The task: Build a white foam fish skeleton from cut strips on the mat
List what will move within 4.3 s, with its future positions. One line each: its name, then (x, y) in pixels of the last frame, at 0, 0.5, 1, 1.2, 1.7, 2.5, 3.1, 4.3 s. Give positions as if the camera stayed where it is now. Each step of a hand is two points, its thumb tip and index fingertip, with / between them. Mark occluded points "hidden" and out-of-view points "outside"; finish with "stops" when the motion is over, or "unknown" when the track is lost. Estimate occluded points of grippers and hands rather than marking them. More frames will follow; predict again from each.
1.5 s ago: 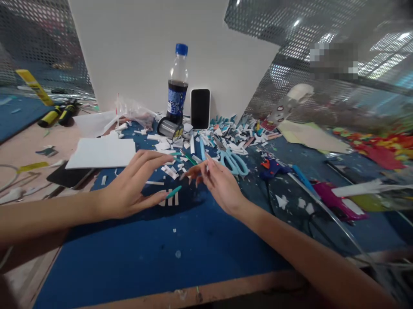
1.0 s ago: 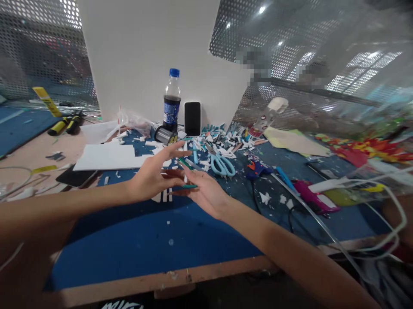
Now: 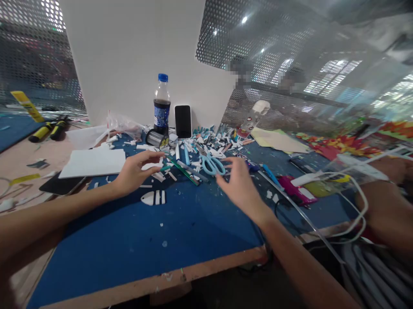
blue hot glue gun: (250, 166) (245, 165) (243, 162) (245, 160) (241, 141) (212, 151) (204, 156) (200, 158)
left hand: (163, 166)/(164, 155) (163, 169)/(164, 161) (163, 174)/(162, 164) (163, 174)/(162, 164) (162, 171)/(163, 159) (152, 148)/(160, 150) (162, 173)/(164, 163) (162, 172)/(163, 162)
right hand: (217, 172)/(222, 160) (236, 163)/(247, 176) (236, 161)/(248, 169) (237, 162)/(245, 168) (223, 147)/(235, 148) (201, 160)/(212, 163) (198, 164)/(204, 164) (197, 167)/(199, 167)

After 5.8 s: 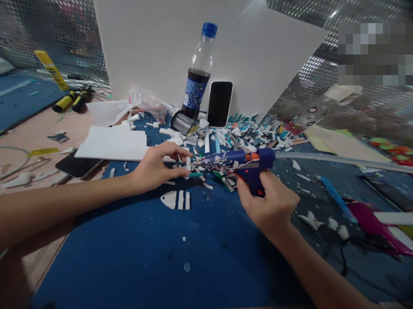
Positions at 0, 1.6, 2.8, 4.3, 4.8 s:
small white foam strip: (188, 164) (187, 163) (190, 168) (202, 194) (193, 219)
blue hot glue gun: (248, 163) (298, 178) hidden (301, 184) (301, 184)
left hand: (190, 171)/(191, 157) (190, 169)/(189, 155) (190, 172)/(193, 159) (203, 203)/(202, 171) outside/(165, 285)
right hand: (240, 173)/(244, 177) (279, 169)/(285, 167) unknown

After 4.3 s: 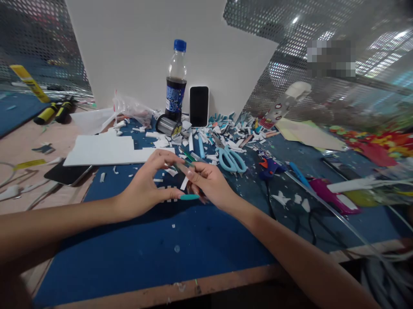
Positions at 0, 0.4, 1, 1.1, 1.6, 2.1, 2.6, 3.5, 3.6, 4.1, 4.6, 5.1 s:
small white foam strip: (185, 183) (180, 206) stops
left hand: (184, 189)/(183, 164) (157, 284)/(158, 260) (166, 260)/(163, 246) (166, 259)/(164, 245) (165, 254)/(165, 242) (164, 208)/(166, 185) (169, 206)/(166, 182) (169, 204)/(169, 183) (169, 203)/(169, 184) (167, 205)/(169, 186) stops
right hand: (185, 168)/(193, 182) (176, 196)/(192, 205) (177, 201)/(191, 208) (176, 200)/(190, 208) (191, 180)/(197, 188) (188, 192)/(194, 178) (185, 198)/(189, 181) (185, 175)/(191, 182) (184, 179)/(190, 184) (183, 193)/(185, 189) (186, 184)/(188, 186) (185, 188)/(188, 197)

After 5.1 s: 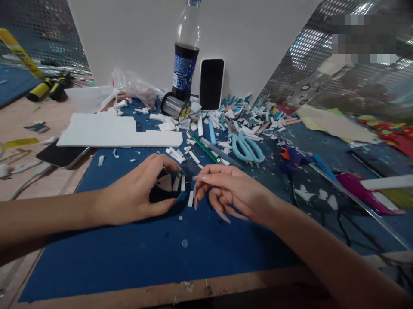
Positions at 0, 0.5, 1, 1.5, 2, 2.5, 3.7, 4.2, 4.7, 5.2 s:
small white foam strip: (190, 199) (190, 198) (191, 198) (191, 198) (191, 198) (191, 198) (190, 197) (189, 197) (188, 196) (184, 193)
white foam fish head with ribs: (171, 183) (170, 192) (171, 194) (173, 194) (173, 194) (173, 195) (170, 193) (170, 193) (168, 192) (164, 190)
left hand: (172, 197)/(176, 173) (170, 206)/(178, 183) (170, 210)/(178, 187) (171, 209)/(181, 188) (170, 210)/(182, 183) (170, 210)/(180, 189) (165, 207)/(171, 179) (165, 206)/(170, 179) (165, 208)/(171, 179) (166, 204)/(171, 178)
right hand: (196, 176)/(200, 187) (195, 189)/(202, 204) (195, 195)/(203, 210) (197, 197)/(205, 209) (195, 198)/(204, 210) (193, 195)/(204, 211) (199, 208)/(204, 178) (197, 207)/(199, 184) stops

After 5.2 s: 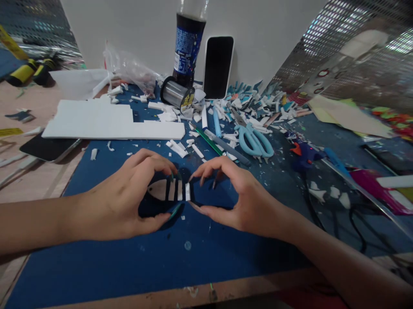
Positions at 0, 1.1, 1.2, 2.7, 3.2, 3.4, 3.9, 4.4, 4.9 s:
left hand: (167, 204)/(173, 176) (164, 196)/(168, 173) (165, 196)/(169, 174) (157, 202)/(159, 171) (157, 200)/(159, 173) (156, 199)/(159, 173) (157, 202)/(159, 173) (157, 201)/(160, 173) (157, 204)/(161, 173)
right hand: (200, 205)/(204, 183) (198, 199)/(207, 183) (198, 199)/(205, 183) (188, 203)/(195, 181) (188, 201)/(196, 182) (189, 202)/(199, 184) (192, 205)/(200, 181) (197, 201)/(205, 181) (198, 201)/(205, 181)

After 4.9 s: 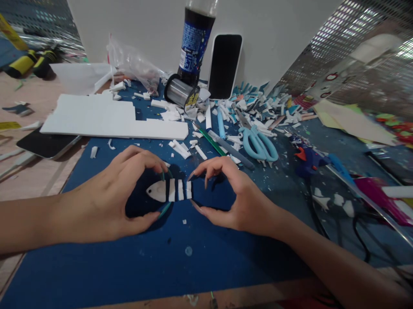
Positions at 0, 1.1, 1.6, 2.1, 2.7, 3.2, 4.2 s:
left hand: (158, 207)/(163, 175) (149, 231)/(166, 220) (152, 226)/(168, 219) (153, 227)/(168, 222) (156, 220)/(156, 209) (168, 199)/(169, 176) (166, 200)/(171, 180)
right hand: (200, 205)/(208, 185) (218, 187)/(214, 164) (230, 203)/(228, 158) (272, 186)/(271, 149) (196, 233)/(206, 216) (198, 207)/(218, 194) (198, 204)/(215, 189)

